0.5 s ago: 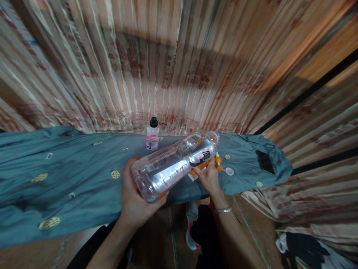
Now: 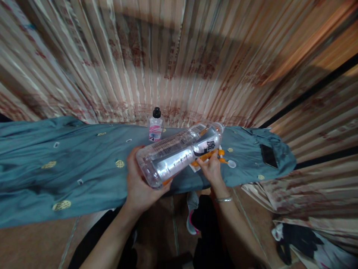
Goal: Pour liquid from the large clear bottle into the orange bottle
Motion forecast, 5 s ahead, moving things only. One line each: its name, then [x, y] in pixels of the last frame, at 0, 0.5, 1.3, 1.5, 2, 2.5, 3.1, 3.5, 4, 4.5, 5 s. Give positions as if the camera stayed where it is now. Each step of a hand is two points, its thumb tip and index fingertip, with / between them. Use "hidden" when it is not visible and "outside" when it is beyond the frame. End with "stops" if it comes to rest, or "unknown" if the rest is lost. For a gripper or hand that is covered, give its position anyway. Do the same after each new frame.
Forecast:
large clear plastic bottle: [178, 153] [179, 154] [176, 157] stops
left hand: [171, 175]/[143, 148] [171, 175]/[143, 148] [167, 174]/[144, 148] stops

